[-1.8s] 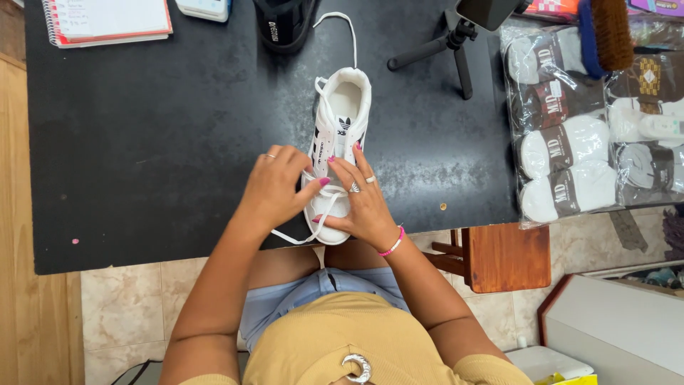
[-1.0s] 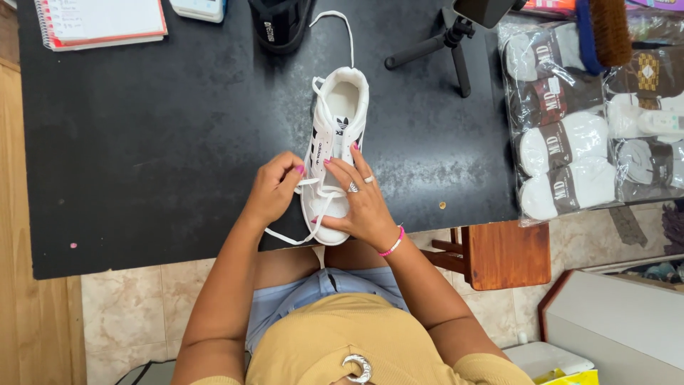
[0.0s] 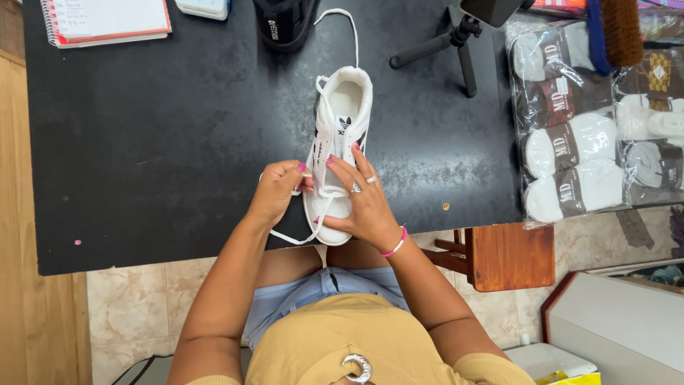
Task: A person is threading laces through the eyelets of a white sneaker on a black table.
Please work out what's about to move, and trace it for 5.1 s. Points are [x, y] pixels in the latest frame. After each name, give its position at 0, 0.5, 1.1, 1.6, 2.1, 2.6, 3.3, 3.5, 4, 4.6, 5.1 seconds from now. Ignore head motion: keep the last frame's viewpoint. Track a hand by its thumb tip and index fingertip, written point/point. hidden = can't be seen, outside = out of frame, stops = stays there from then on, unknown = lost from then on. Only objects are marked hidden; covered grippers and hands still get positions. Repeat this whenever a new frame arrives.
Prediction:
white shoelace: [331, 194] [336, 193] [350, 194] [349, 195] [347, 196] stops
left hand: [304, 169]/[308, 182] [311, 169]/[316, 163] [350, 170]/[342, 176] [352, 171]/[340, 175] [348, 170]/[339, 176] [346, 169]/[338, 176] [347, 170]/[339, 175] [348, 170]/[339, 175] [348, 169]/[340, 175] [348, 168]/[340, 175] [350, 175]/[339, 179]
right hand: [316, 219]/[327, 163] [367, 190]/[367, 164] [355, 186]/[357, 186] [358, 182]/[362, 189] [350, 209]/[362, 217] [348, 189]/[364, 199] [345, 186]/[362, 195] [347, 190]/[364, 200] [349, 190]/[365, 196] [389, 235]/[409, 239] [352, 192]/[362, 194]

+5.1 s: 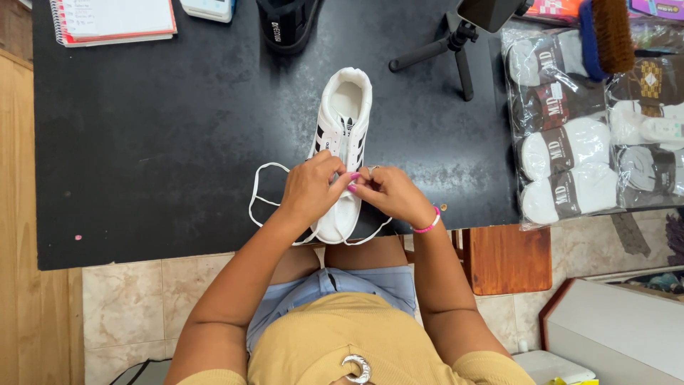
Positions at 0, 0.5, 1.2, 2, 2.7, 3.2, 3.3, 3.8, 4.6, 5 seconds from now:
left hand: [351, 175]/[341, 179] [349, 174]/[339, 179] [348, 173]/[339, 179] [341, 184]/[342, 181] [343, 183]/[345, 185] [319, 167]/[320, 168] [317, 185]/[312, 182] [340, 234]/[331, 229] [307, 205]/[302, 217] [324, 197]/[329, 191]
right hand: [352, 192]/[363, 194] [417, 178]/[423, 184] [348, 188]/[364, 195] [350, 188]/[353, 176] [352, 183]/[354, 180] [397, 172]/[394, 176] [413, 172]/[414, 172] [342, 221]/[343, 188] [388, 8]/[391, 10] [374, 62]/[373, 45]

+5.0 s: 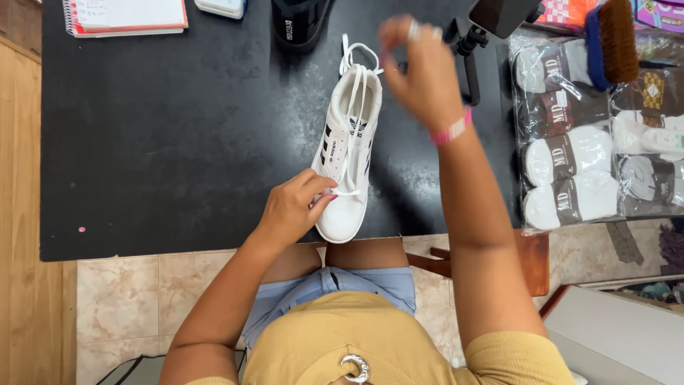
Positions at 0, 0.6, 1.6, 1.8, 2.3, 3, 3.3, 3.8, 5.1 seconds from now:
white sneaker with black stripes: [347, 154] [347, 156] [345, 148] [348, 142] stops
white shoelace: [344, 191] [342, 201] [328, 198] [324, 198] [332, 189] [338, 175] [328, 175] [338, 172] [332, 172]
left hand: [329, 195]/[335, 189] [338, 211]/[323, 213] [328, 218]/[321, 227] [307, 240]/[304, 240] [329, 212]/[322, 216] [327, 179]/[319, 184] [260, 206]/[255, 214] [328, 172]/[321, 179] [306, 164]/[305, 179]
right hand: [385, 61]/[385, 45] [331, 217]/[334, 166] [318, 226]/[348, 165] [320, 218]/[352, 156] [323, 216]/[354, 157] stops

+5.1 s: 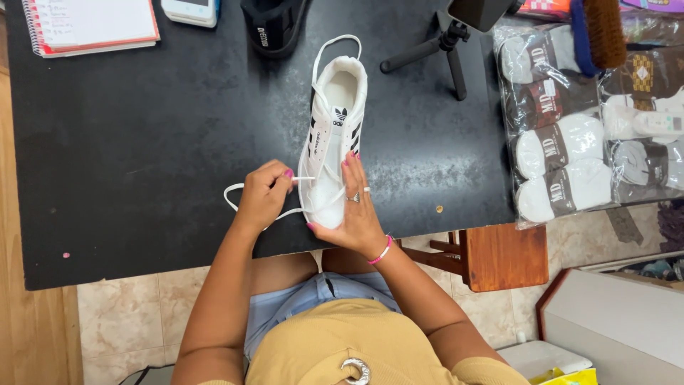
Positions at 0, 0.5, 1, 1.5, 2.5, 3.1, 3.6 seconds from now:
white shoelace: [317, 180] [322, 192] [314, 189] [293, 204] [347, 195] [351, 198] [353, 200]
left hand: [290, 174]/[290, 190] [315, 168]/[307, 183] [309, 164]/[303, 183] [269, 161]/[275, 159] [350, 163]/[331, 167] [345, 165]/[339, 164] [345, 158]/[339, 159]
right hand: [306, 225]/[342, 161] [310, 200]/[323, 170] [306, 186]/[316, 170] [309, 189]/[322, 164] [348, 204]/[363, 219] [344, 195]/[357, 201] [341, 182]/[361, 192]

